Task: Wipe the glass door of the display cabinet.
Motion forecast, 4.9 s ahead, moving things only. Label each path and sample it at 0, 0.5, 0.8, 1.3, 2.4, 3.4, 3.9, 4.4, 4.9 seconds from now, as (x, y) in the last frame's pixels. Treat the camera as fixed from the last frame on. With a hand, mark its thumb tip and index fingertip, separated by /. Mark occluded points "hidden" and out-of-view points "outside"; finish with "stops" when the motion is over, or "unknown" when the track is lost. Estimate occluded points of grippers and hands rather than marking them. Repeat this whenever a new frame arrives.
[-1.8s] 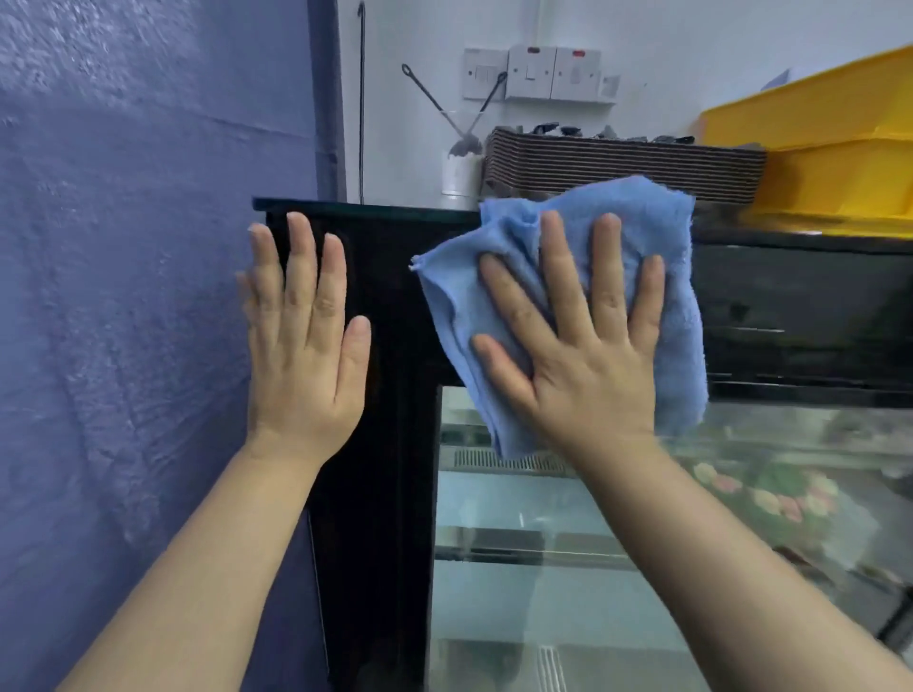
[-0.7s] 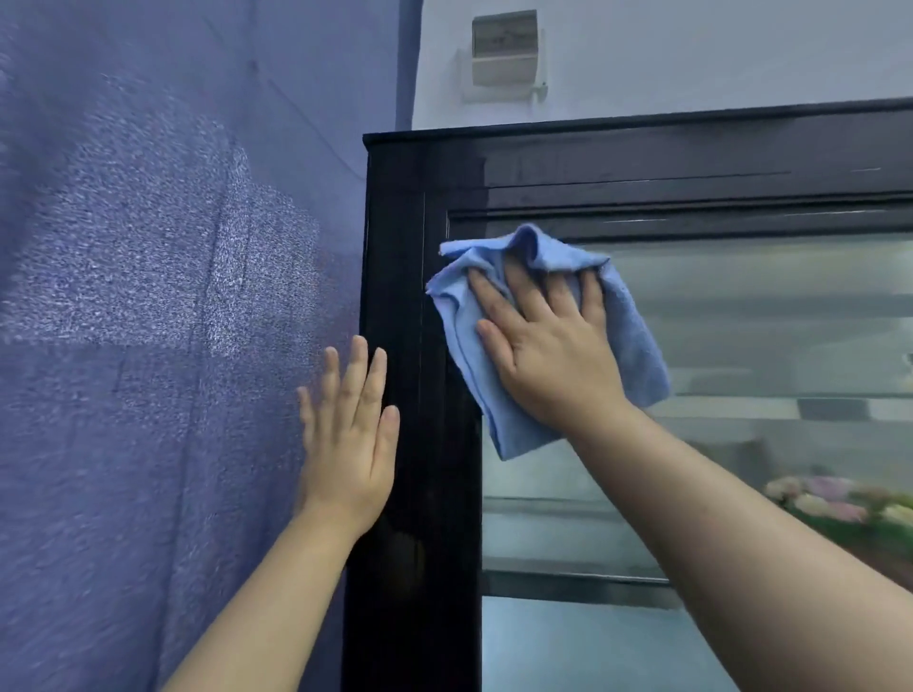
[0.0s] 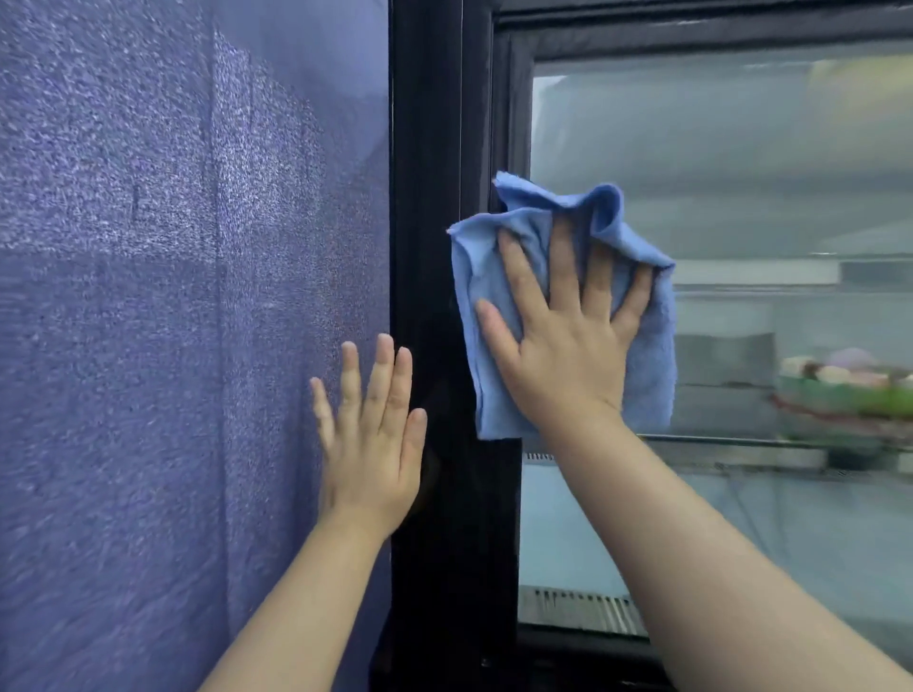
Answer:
blue cleaning cloth: (562, 314) (644, 449) (739, 583) (802, 410) (683, 162) (867, 368) outside outside outside
left hand: (413, 408)/(397, 347) (433, 489)/(422, 427) (476, 562)/(463, 499) (494, 334)/(482, 269) (489, 138)/(466, 61) (618, 320)/(600, 248) (609, 363)/(599, 288) (600, 463)/(582, 398) (593, 500)/(575, 435)
right hand: (495, 300)/(514, 234) (551, 448)/(585, 388) (643, 588)/(650, 517) (679, 403)/(722, 322) (604, 166)/(607, 82) (768, 367)/(764, 291) (829, 391)/(856, 308) (825, 466)/(889, 406) (840, 503)/outside

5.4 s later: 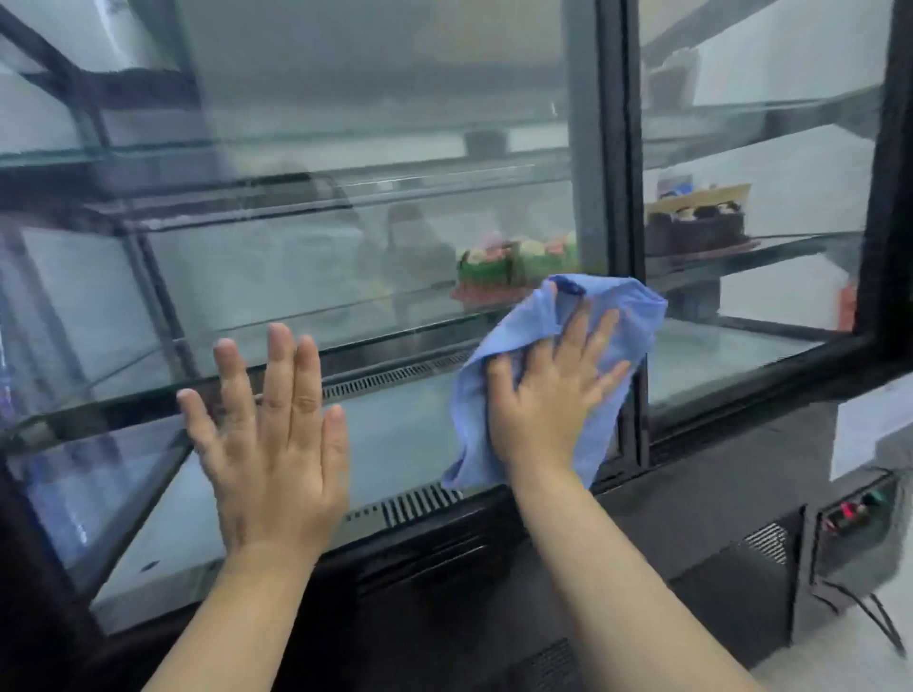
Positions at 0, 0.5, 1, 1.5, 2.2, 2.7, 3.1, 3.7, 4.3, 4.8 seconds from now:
blue cleaning cloth: (551, 380) (500, 331) (444, 224) (444, 159) outside outside (651, 374) (639, 94) (720, 430) (708, 428)
left hand: (326, 403)/(294, 332) (307, 368)/(261, 300) (268, 219)/(227, 127) outside outside outside (540, 183)/(525, 109) (550, 26)/outside (640, 353)/(625, 298) (627, 350)/(614, 299)
right hand: (499, 337)/(544, 288) (425, 342)/(426, 268) (360, 230)/(363, 128) (364, 189)/(335, 83) outside outside (609, 342)/(586, 319) (612, 25)/outside (714, 442)/(683, 422) (696, 437)/(659, 423)

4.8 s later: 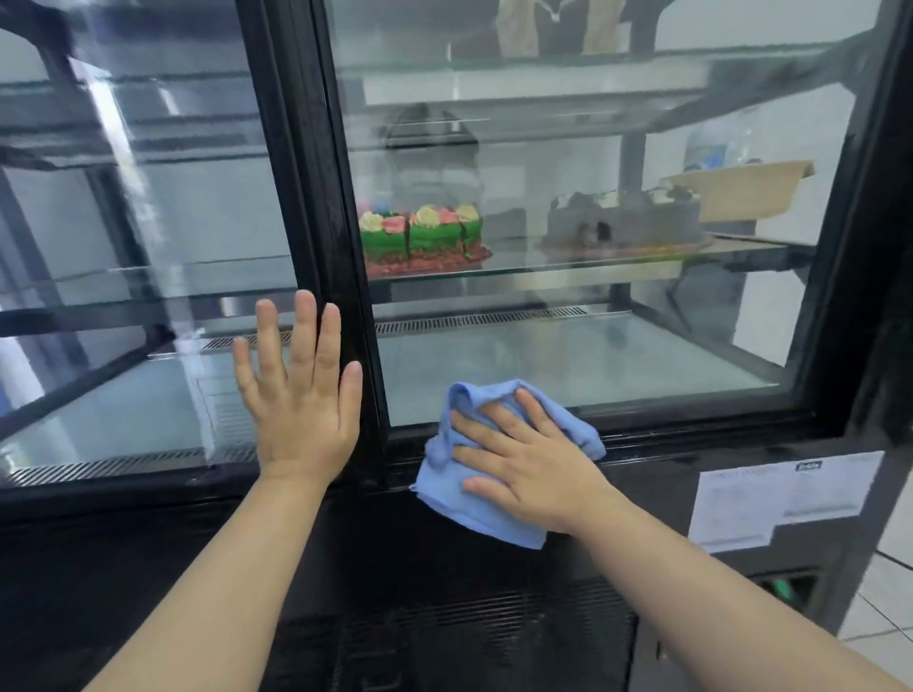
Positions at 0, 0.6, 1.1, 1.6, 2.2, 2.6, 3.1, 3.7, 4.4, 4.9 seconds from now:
blue cleaning cloth: (502, 459) (570, 328) (545, 336) (487, 161) (652, 9) outside outside (654, 197) (660, 211) (570, 351)
left hand: (350, 358)/(327, 300) (357, 170)/(342, 70) (364, 169)/(312, 13) (358, 98)/outside outside outside outside (441, 31)/outside (448, 203)/(419, 133) (445, 204)/(418, 139)
right hand: (470, 467)/(460, 441) (503, 310)/(535, 259) (476, 316)/(506, 259) (403, 147)/(431, 53) outside outside outside (579, 179)/(606, 105) (580, 155)/(671, 96) (510, 315)/(569, 269)

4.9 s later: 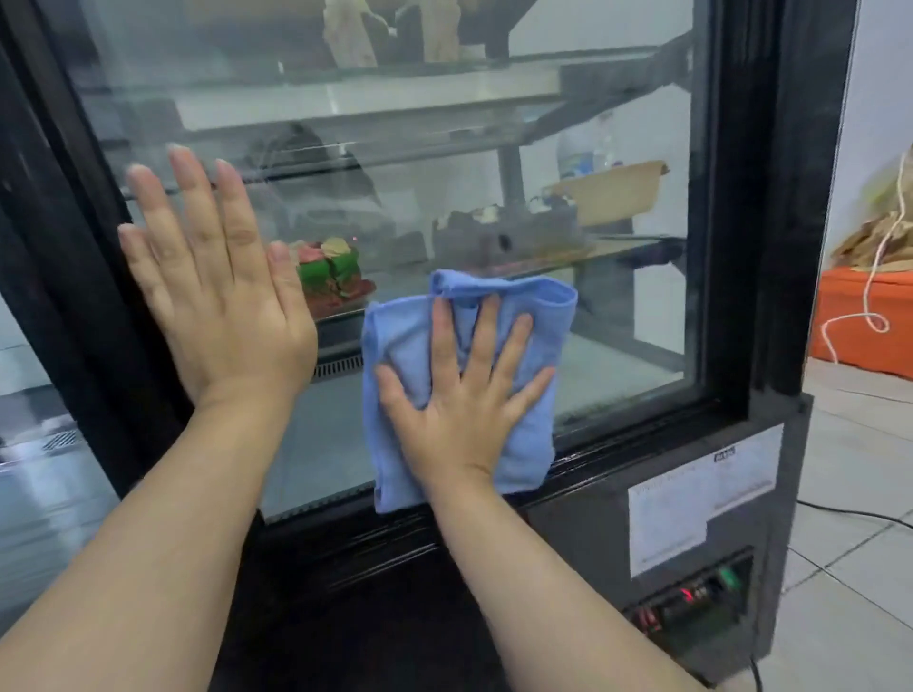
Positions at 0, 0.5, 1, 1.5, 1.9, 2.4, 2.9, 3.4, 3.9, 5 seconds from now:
blue cleaning cloth: (464, 388) (479, 421) (567, 385) (643, 295) (548, 231) (679, 121) outside outside (657, 68) (529, 167)
left hand: (265, 240)/(210, 160) (264, 239)/(210, 164) (469, 241)/(464, 159) (448, 215)/(445, 134) (360, 130)/(344, 37) (369, 135)/(344, 30) outside outside outside (309, 322)/(258, 245)
right hand: (387, 359)/(447, 295) (444, 362)/(503, 333) (504, 394)/(518, 323) (588, 258)/(643, 193) (472, 237)/(492, 142) (617, 64)/outside outside outside outside (443, 110)/(511, 37)

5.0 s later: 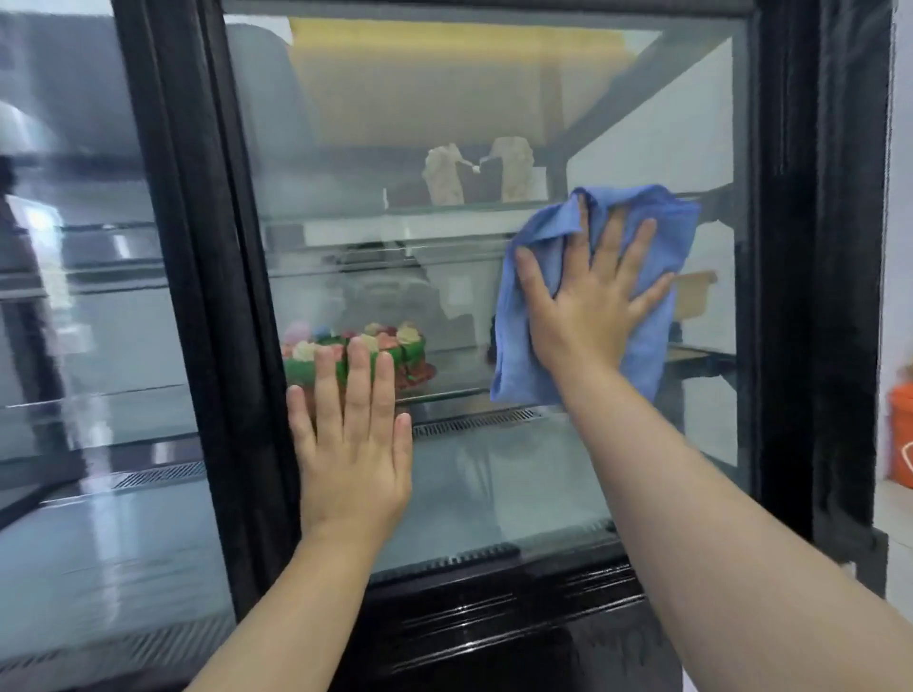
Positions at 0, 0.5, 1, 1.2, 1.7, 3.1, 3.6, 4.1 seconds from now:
blue cleaning cloth: (592, 297) (385, 111) (432, 568) (430, 492) (526, 233) (703, 150) (776, 59) outside
left hand: (395, 411)/(366, 346) (196, 237)/(156, 147) (219, 350)/(172, 273) (218, 341)/(177, 263) (396, 198)/(372, 125) (611, 44)/outside (676, 205)/(712, 148) outside
right hand: (524, 252)/(581, 199) (279, 111)/(279, 11) (398, 627)/(347, 595) (388, 535)/(339, 494) (445, 230)/(470, 152) (658, 103)/(710, 52) unknown

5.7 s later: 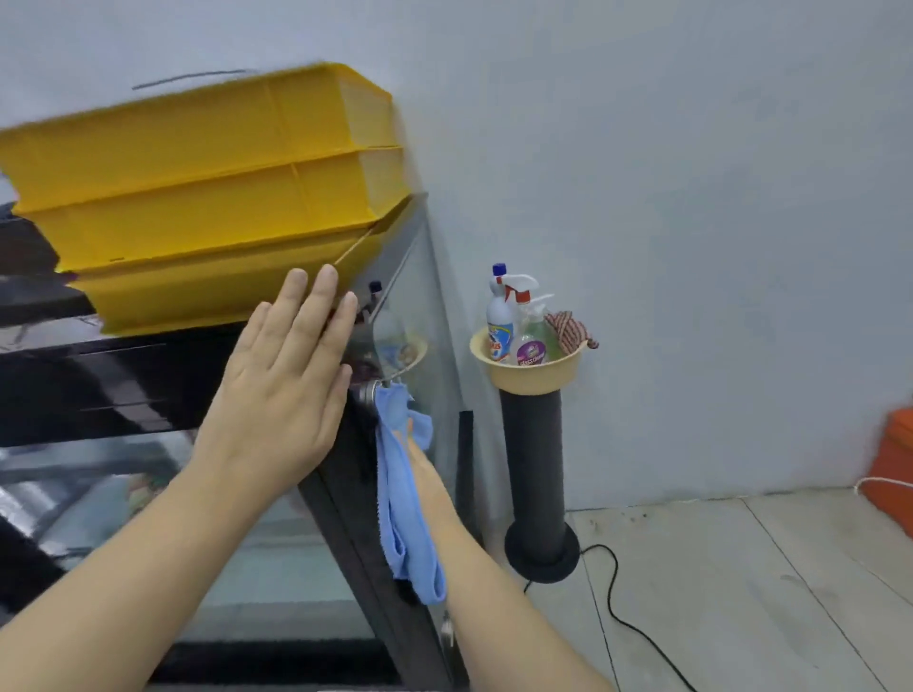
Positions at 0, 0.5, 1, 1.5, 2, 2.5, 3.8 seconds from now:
blue cleaning cloth: hidden hidden (429, 336) (415, 289) (422, 289) (434, 267) (433, 452)
left hand: (342, 358)/(341, 288) (341, 344)/(333, 286) (345, 344)/(323, 288) (361, 361)/(347, 310) (390, 321)/(381, 276) (400, 313)/(392, 274) (370, 487)/(363, 439)

